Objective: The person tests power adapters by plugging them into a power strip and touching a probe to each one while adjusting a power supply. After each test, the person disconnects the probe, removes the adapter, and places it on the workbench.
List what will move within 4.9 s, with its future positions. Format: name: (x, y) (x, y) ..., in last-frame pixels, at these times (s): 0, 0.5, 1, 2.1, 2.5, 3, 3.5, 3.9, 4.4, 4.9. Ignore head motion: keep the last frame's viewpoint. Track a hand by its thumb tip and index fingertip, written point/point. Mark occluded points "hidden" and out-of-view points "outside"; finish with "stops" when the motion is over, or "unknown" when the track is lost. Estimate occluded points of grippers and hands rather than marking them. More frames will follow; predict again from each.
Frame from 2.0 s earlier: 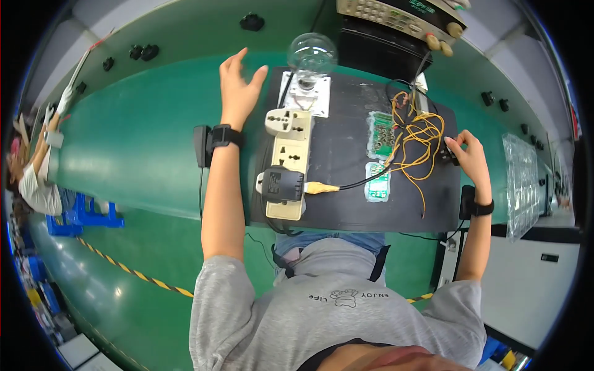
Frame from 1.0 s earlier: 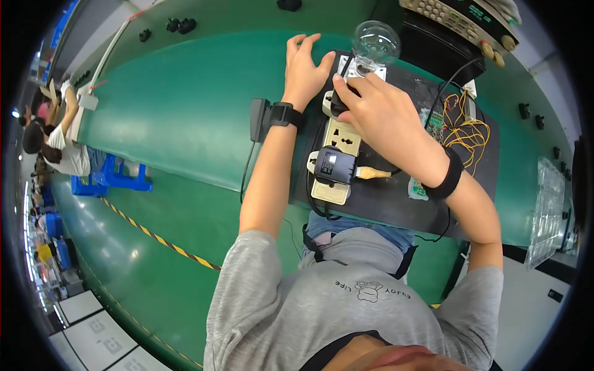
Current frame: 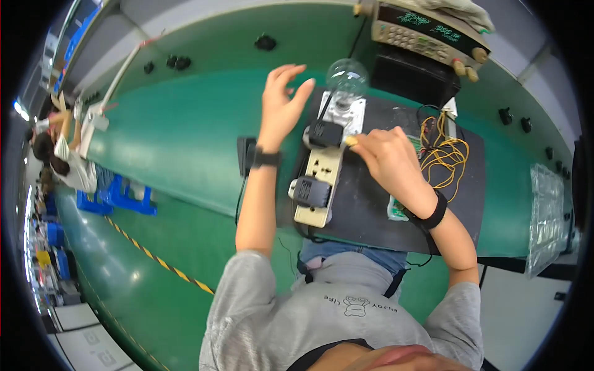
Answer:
black power adapter: (312, 192) (296, 196) (257, 86) (263, 60) stops
yellow USB test probe on black cable: (352, 141) (349, 145) (349, 145) (345, 144) (341, 147) (344, 146) stops
left hand: (311, 84)/(302, 70) (298, 215)/(302, 183) (275, 91)/(263, 80) (282, 94)/(273, 85) (296, 95)/(294, 88) (325, 106)/(314, 125) (334, 108)/(313, 124) stops
right hand: (359, 151)/(361, 143) (406, 170)/(409, 122) (491, 116)/(500, 102) (378, 157)/(389, 155) (376, 182)/(385, 172) (368, 160)/(370, 154) (372, 149)/(374, 144) (364, 152)/(368, 147) stops

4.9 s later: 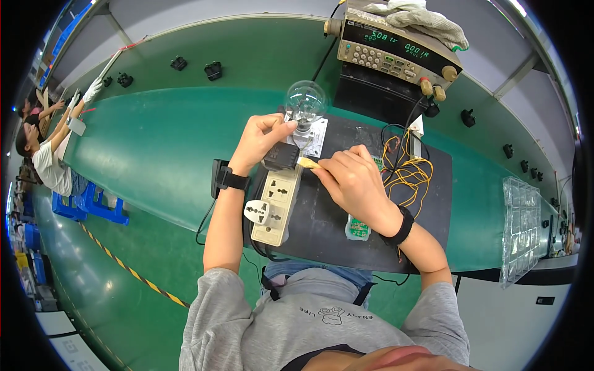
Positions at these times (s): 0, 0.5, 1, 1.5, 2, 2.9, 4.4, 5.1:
black power adapter: (468, 118) (468, 118) (468, 118) (468, 118) (468, 118) (447, 95) (429, 180) (257, 209)
yellow USB test probe on black cable: (307, 163) (331, 164) (314, 163) (303, 163) (303, 162) (312, 165) stops
left hand: (294, 125)/(272, 142) (300, 122)/(276, 139) (295, 122)/(279, 141) (292, 124)/(268, 140) (289, 125)/(270, 142) (271, 118)/(260, 129) (284, 117)/(273, 122) (294, 124)/(287, 126)
right hand: (321, 172)/(324, 168) (342, 172)/(347, 169) (323, 169)/(326, 164) (315, 171)/(318, 167) (314, 171)/(315, 165) (441, 91)/(447, 89) (441, 179)/(421, 167) (280, 222)/(275, 185)

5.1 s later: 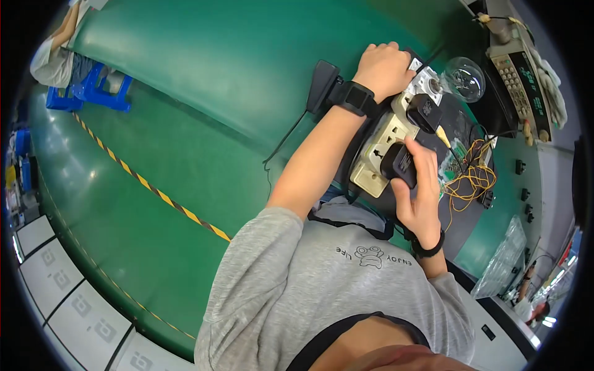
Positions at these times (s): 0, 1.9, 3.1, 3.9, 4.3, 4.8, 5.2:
black power adapter: (424, 112) outside outside stops
black power adapter: (487, 198) (487, 198) (487, 167) (427, 112) stops
yellow USB test probe on black cable: (443, 136) (412, 187) (420, 185) (420, 185) (412, 186) (439, 131) (443, 135)
left hand: (412, 73)/(400, 68) (379, 10)/outside (375, 25)/(373, 13) (408, 41)/(407, 30) (404, 116)/(406, 103) (379, 189)/(395, 156) (398, 188)/(406, 153)
right hand: (394, 177)/(407, 138) (405, 192)/(410, 181) (478, 178)/(505, 150) (424, 132)/(428, 105) (417, 193)/(423, 177) (439, 140)/(440, 130) (464, 136)/(467, 122)

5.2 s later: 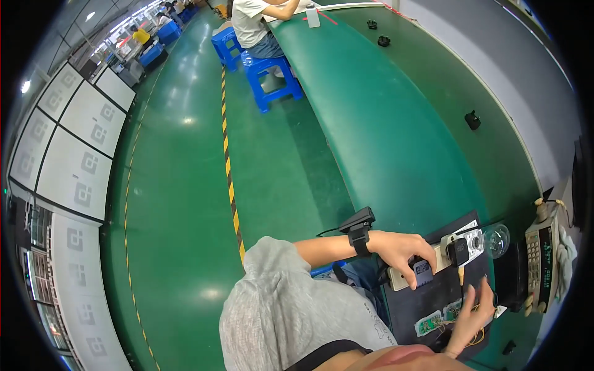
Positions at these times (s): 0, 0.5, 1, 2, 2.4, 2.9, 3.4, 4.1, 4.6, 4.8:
black power adapter: (421, 272) (475, 176) (470, 138) stops
black power adapter: (458, 251) (458, 251) (458, 251) (458, 251) (458, 251) (457, 255) (452, 251) (456, 175) (478, 171) (478, 171)
black power adapter: hidden hidden hidden (431, 294) (422, 276) stops
black power adapter: (517, 345) (517, 345) (517, 345) (517, 345) (517, 345) (517, 345) (517, 345) (517, 345) (512, 319) (519, 328)
yellow USB test probe on black cable: (461, 273) (461, 273) (461, 273) (461, 273) (461, 273) (460, 275) (420, 298) stops
left hand: (411, 292)/(431, 275) (480, 188)/(478, 172) (457, 181)/(456, 157) (472, 202)/(475, 181) (473, 203)/(476, 183) (454, 255)/(466, 245) (440, 260)/(461, 250) (456, 191)/(459, 169) (459, 211)/(474, 182) (462, 206)/(472, 185)
right hand: (477, 291)/(485, 282) (519, 316)/(526, 312) (513, 305)/(523, 300) (421, 310)/(441, 284) (406, 291)/(427, 266) (451, 286)/(460, 281) (416, 307)/(422, 305) (461, 313)/(469, 311) (507, 308)/(518, 306) (512, 325)/(523, 325)

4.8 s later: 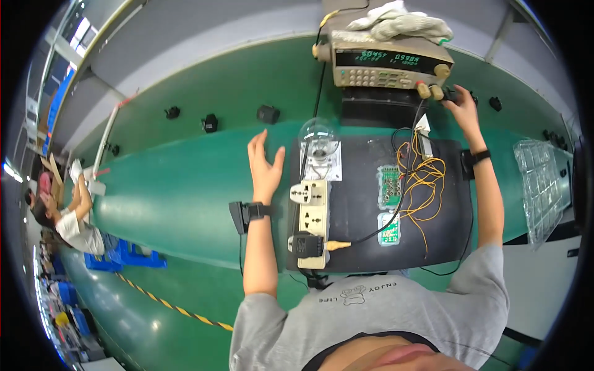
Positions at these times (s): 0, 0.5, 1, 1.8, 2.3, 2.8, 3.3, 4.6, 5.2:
black power adapter: (307, 246) (307, 246) (307, 246) (306, 244) (252, 164) (173, 135) stops
black power adapter: (451, 95) (344, 184) (307, 188) (308, 190) (308, 190) (308, 190) (308, 190) (315, 185) (268, 134)
black power adapter: (475, 106) (475, 106) (475, 106) (475, 106) (475, 106) (441, 97) (462, 104) (304, 245) (304, 245)
yellow USB test probe on black cable: (336, 245) (336, 245) (336, 245) (336, 191) (334, 191) (334, 191) (334, 191) (349, 205) (338, 244)
left hand: (281, 150)/(264, 131) (273, 143)/(260, 131) (279, 143)/(268, 133) (316, 260)/(315, 231) (261, 173)/(247, 154) (257, 122)/(228, 108) (250, 141)/(224, 134) (320, 203)/(320, 174) (279, 142)/(263, 127)
right hand: (444, 102)/(451, 86) (362, 196)/(351, 163) (318, 198)/(300, 174) (353, 192)/(349, 184) (364, 180)/(361, 167) (434, 107)/(448, 91) (456, 112)/(473, 92) (359, 213)/(357, 201) (351, 249)/(350, 237)

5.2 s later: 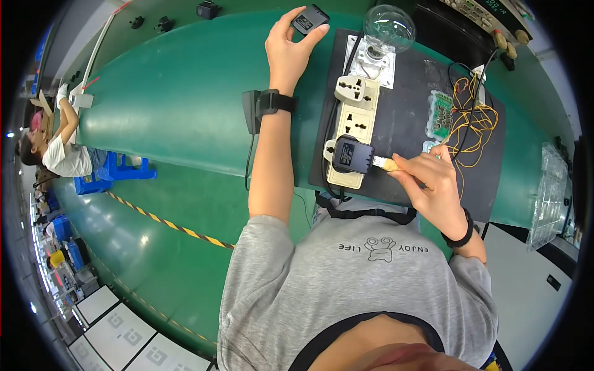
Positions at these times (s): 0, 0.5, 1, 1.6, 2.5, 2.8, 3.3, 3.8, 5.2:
black power adapter: (309, 20) (307, 16) outside stops
black power adapter: (353, 156) (353, 156) (353, 156) (353, 156) (353, 156) (353, 156) (352, 156) (327, 105) outside
black power adapter: (508, 61) (508, 61) (508, 61) (509, 69) (361, 90) (362, 83) (361, 84) (361, 84) (356, 89)
yellow USB test probe on black cable: (388, 165) (378, 164) (386, 162) (386, 162) (386, 162) (386, 162) (411, 126) (394, 92) (389, 97)
left hand: (326, 28)/(306, 10) (320, 29)/(300, 8) (329, 44)/(313, 9) (330, 43)/(315, 17) (334, 33)/(322, 19) (332, 31)/(322, 19) (354, 174)/(357, 135) (345, 130)/(323, 66) (354, 97)/(355, 73)
right hand: (397, 176)/(399, 161) (384, 173)/(387, 158) (501, 74)/(509, 64) (507, 71)/(516, 58) (370, 106)/(356, 76) (367, 96)/(354, 68) (412, 139)/(409, 128) (394, 101)/(390, 89) (390, 120)/(396, 94)

